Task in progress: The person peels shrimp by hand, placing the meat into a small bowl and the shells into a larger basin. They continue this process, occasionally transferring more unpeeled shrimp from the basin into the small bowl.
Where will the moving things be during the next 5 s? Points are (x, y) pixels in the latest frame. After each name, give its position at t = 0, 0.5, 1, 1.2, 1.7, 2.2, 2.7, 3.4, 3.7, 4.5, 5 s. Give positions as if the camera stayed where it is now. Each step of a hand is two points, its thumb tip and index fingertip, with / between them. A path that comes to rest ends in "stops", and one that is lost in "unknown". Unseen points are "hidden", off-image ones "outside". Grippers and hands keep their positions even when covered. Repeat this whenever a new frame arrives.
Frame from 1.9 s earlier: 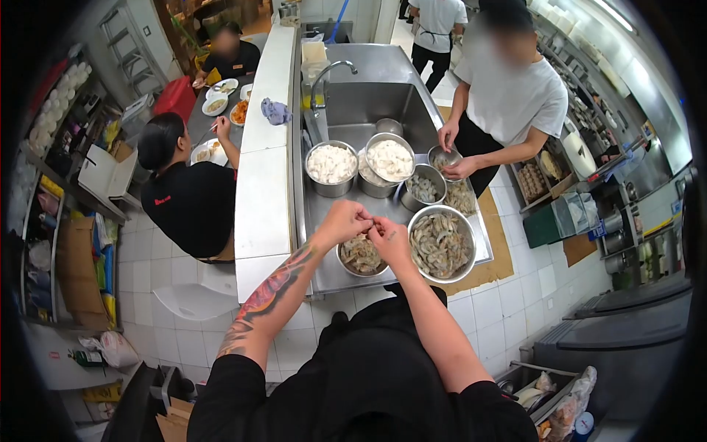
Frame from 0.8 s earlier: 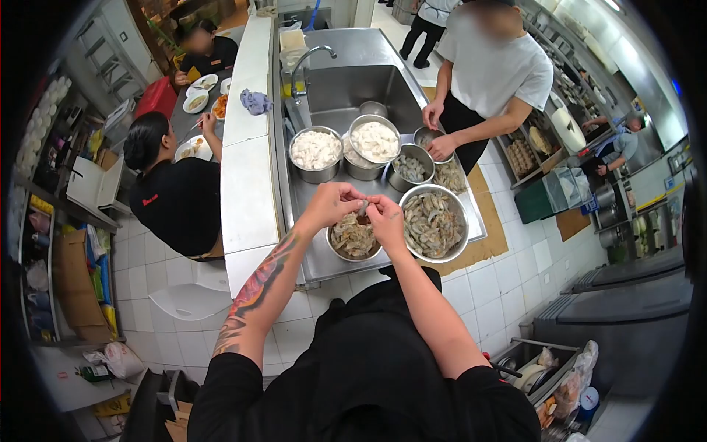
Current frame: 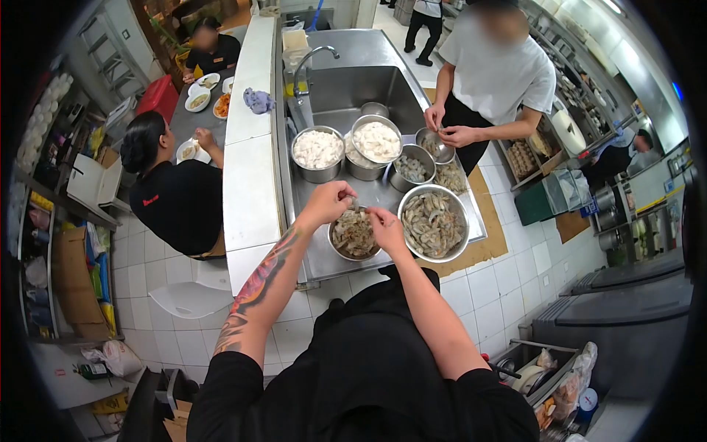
raw grey shrimp: (355, 204) (360, 202) (358, 205) (357, 203) (357, 202) (419, 184) hidden hidden hidden hidden hidden
raw grey shrimp: hidden hidden hidden hidden hidden hidden hidden hidden (422, 217) (364, 205) (369, 204)
left hand: (349, 199)/(351, 192) (356, 198)/(358, 191) (353, 197)/(356, 192) (355, 201)/(355, 197) (354, 196)/(356, 192) (361, 199)/(360, 191) (361, 205)/(359, 192) (360, 211)/(356, 200) (358, 209)/(356, 197) (360, 204)/(365, 196) (365, 200)/(369, 194)
right hand: (371, 210)/(366, 209) (367, 202)/(363, 208) (370, 205)/(369, 200) (359, 205)/(360, 202) (366, 215)/(365, 213) (425, 180)/(421, 174) (431, 198)/(430, 195) (422, 219)/(417, 214) (427, 215)/(425, 209) (362, 207)/(367, 197) (368, 204)/(366, 206)

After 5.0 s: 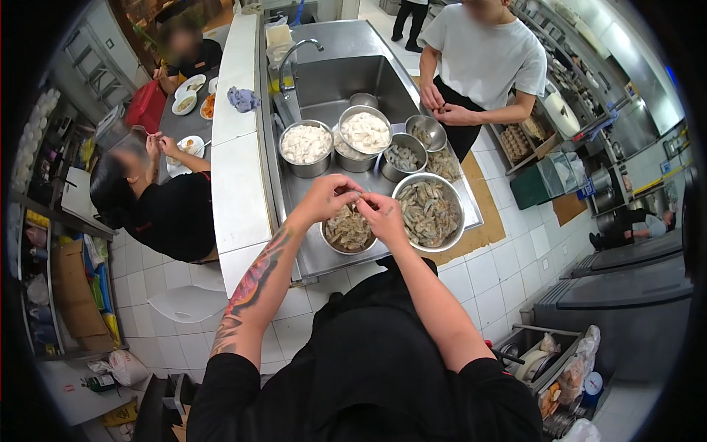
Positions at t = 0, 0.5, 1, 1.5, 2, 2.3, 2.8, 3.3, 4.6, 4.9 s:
raw grey shrimp: (359, 197) (338, 191) (347, 195) (351, 195) (356, 197) (357, 196) (355, 194) (347, 196) stops
left hand: (355, 193)/(358, 186) (341, 190)/(346, 182) (347, 193)/(343, 191) (349, 190)/(350, 186) (351, 193)/(350, 188) (353, 187)/(352, 183) (350, 189)/(349, 182) (343, 188)/(345, 182) (346, 192)/(350, 184) (351, 195)/(348, 187)
right hand: (358, 197)/(357, 199) (356, 209)/(357, 203) (351, 197)/(348, 189) (357, 191)/(353, 190) (360, 194)/(353, 192) (364, 187)/(360, 184) (362, 188)/(361, 187) (365, 195)/(358, 195) (360, 204)/(357, 201) (356, 194)/(353, 192)

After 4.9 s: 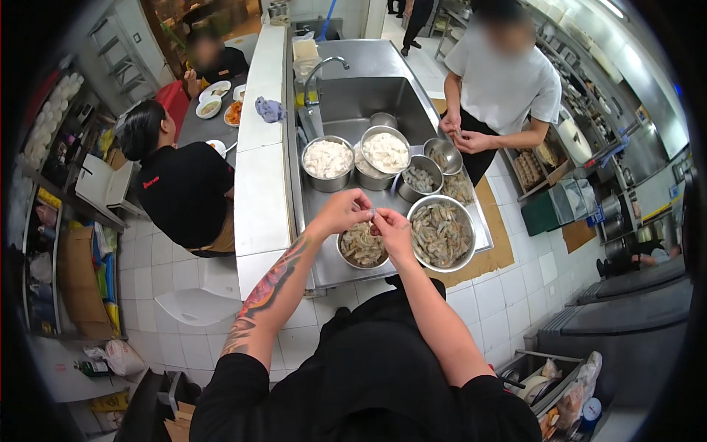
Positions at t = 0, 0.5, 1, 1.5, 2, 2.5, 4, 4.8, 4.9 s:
raw grey shrimp: (370, 215) (456, 204) (463, 188) hidden hidden hidden hidden hidden hidden
raw grey shrimp: hidden hidden hidden hidden hidden (452, 228) (375, 209) (371, 219) (373, 221)
left hand: (370, 212)/(367, 203) (370, 229)/(370, 214) (364, 232)/(366, 215) (367, 234)/(368, 216) (364, 233)/(363, 219) (364, 233)/(364, 220) (372, 213)/(374, 207) (372, 215)/(371, 209) (370, 215)/(369, 209)
right hand: (374, 211)/(371, 209) (467, 202)/(465, 201) (461, 188)/(464, 184) (451, 221)/(450, 218) (445, 228)/(447, 224) (455, 216)/(454, 219) (380, 210)/(382, 202) (376, 215)/(375, 217) (373, 217)/(373, 220)

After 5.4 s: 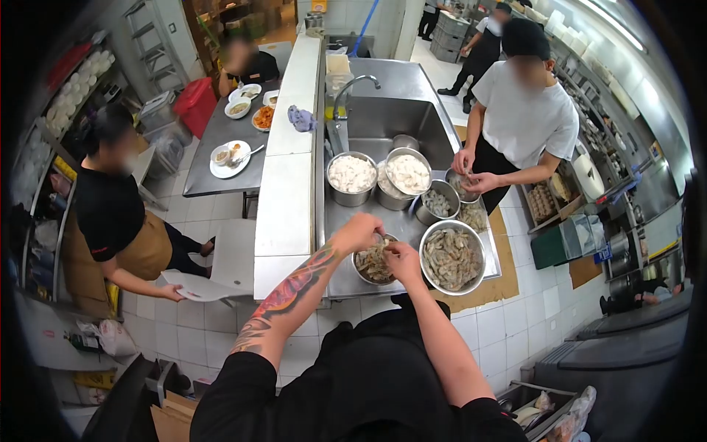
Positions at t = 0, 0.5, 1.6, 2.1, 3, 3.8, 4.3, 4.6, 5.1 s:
raw grey shrimp: (384, 240) (386, 235) (390, 239) (391, 236) (397, 232) (390, 236) (385, 227) (394, 238) (478, 202)
left hand: (376, 235)/(380, 230) (384, 237)/(383, 233) (389, 234)/(392, 231) (392, 233)/(391, 231) (395, 232)/(393, 226) (391, 231)/(390, 225) (386, 224)/(390, 220) (391, 235)/(392, 229) (395, 238)/(393, 224)
right hand: (387, 250)/(388, 245) (387, 239)/(385, 236) (397, 236)/(392, 233) (396, 236)/(391, 233) (404, 231)/(403, 228) (395, 234)/(388, 240) (401, 241)/(398, 244) (397, 237)/(389, 240) (481, 199)/(474, 200)

